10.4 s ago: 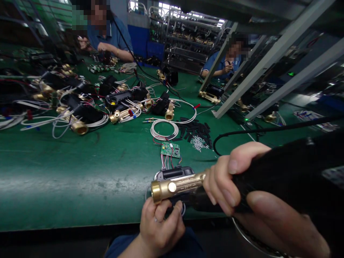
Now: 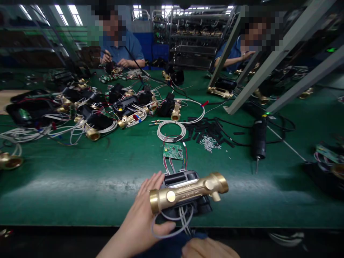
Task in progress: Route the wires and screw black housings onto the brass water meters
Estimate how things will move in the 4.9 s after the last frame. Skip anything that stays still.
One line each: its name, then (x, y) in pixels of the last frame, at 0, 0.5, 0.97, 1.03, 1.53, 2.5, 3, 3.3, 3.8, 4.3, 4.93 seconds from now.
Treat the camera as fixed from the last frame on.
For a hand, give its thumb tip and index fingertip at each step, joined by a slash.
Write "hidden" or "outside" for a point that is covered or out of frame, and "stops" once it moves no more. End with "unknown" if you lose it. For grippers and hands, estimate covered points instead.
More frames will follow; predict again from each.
left hand: (166, 221)/(164, 177) (177, 217)/(173, 185) (174, 216)/(172, 187) (175, 216)/(173, 188) (177, 218)/(175, 192) (178, 221)/(173, 188) (180, 214)/(177, 188) (181, 213)/(173, 186) (183, 212)/(177, 184) (182, 212)/(171, 181) (181, 212)/(171, 180)

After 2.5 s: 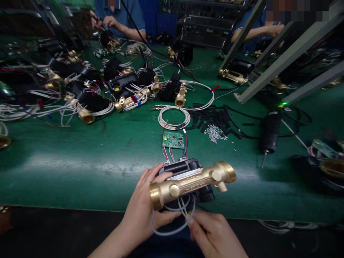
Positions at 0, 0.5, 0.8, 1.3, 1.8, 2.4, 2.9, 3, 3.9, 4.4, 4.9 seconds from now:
small black plastic wire clamp: hidden hidden hidden hidden hidden hidden hidden hidden (239, 139) (187, 203) (181, 200)
left hand: (175, 208)/(172, 176) (177, 202)/(176, 178) (178, 201)/(172, 175) (180, 200)/(177, 174) (180, 200)/(171, 171) (179, 200)/(170, 170) (177, 194)/(167, 168) (177, 193)/(168, 168) (175, 195)/(169, 167) (177, 197)/(165, 166) (163, 204)/(163, 183)

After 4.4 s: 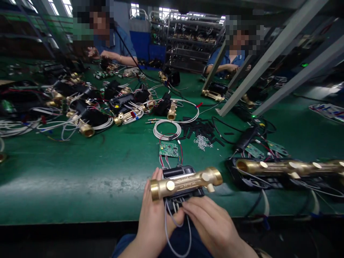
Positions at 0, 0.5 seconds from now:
left hand: (174, 203)/(162, 172) (161, 209)/(161, 187)
right hand: (190, 207)/(180, 205) (197, 210)/(181, 199)

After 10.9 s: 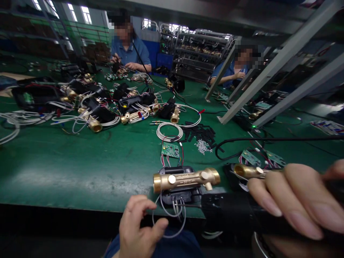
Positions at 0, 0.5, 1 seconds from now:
black electric screwdriver: hidden (243, 183) (232, 174)
left hand: (167, 215)/(157, 206) (166, 194)/(168, 169) (167, 195)/(170, 175)

